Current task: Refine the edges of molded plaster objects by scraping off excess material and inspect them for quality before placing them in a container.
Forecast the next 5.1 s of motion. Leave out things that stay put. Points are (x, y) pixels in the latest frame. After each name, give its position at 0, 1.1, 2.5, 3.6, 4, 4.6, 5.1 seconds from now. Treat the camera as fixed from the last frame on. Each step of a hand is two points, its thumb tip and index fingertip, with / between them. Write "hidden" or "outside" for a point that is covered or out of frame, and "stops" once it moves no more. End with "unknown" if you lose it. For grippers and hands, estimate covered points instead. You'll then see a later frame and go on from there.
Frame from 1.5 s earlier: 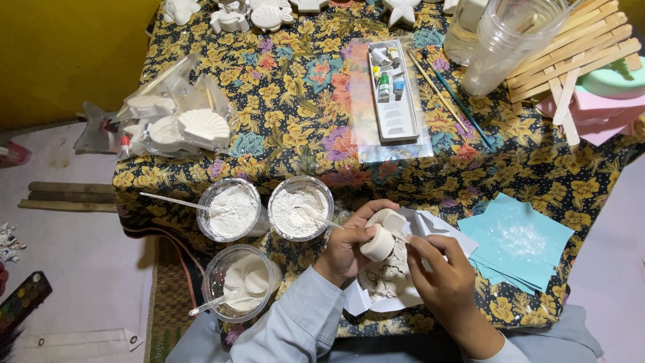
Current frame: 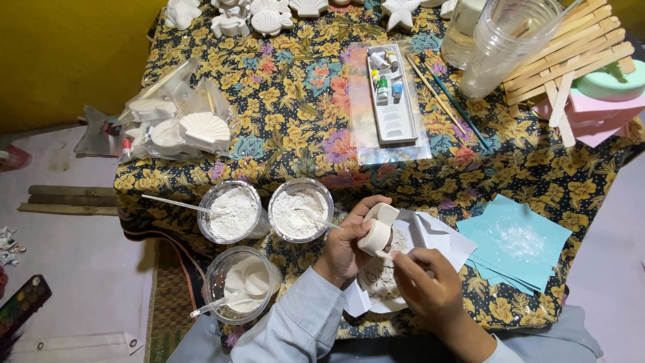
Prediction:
white molded plaster piece: (378, 230) (377, 226) (382, 222) (383, 224) (383, 228) (389, 230) (391, 234)
small thin scraping stick: (389, 256) (382, 257) (399, 241) (396, 247) (400, 246) (411, 236) (417, 228)
left hand: (371, 223)/(389, 200) (370, 220)/(387, 197) (378, 210)/(389, 196) (378, 213)/(378, 200) (380, 220)/(376, 206) (382, 225)/(393, 198) (385, 229)/(400, 202)
right hand: (397, 263)/(397, 251) (391, 265)/(393, 252) (406, 251)/(409, 239) (406, 255)/(406, 242) (411, 255)/(413, 243) (415, 245)/(418, 238) (420, 238)/(424, 228)

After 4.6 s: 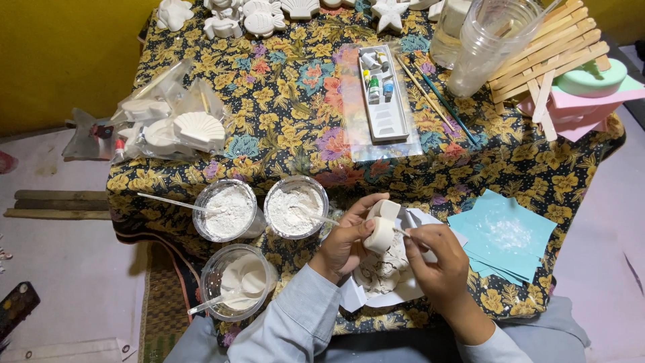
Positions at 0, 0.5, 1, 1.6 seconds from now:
white molded plaster piece: (382, 227) (385, 231) (383, 232) (390, 239)
small thin scraping stick: (403, 232) (410, 225) (402, 231) (447, 234)
left hand: (375, 222)/(386, 196) (378, 226)/(392, 200) (377, 225)/(391, 199) (386, 239)/(395, 199)
right hand: (408, 241)/(410, 234) (412, 234)/(416, 224) (409, 240)/(413, 230) (425, 235)/(424, 214)

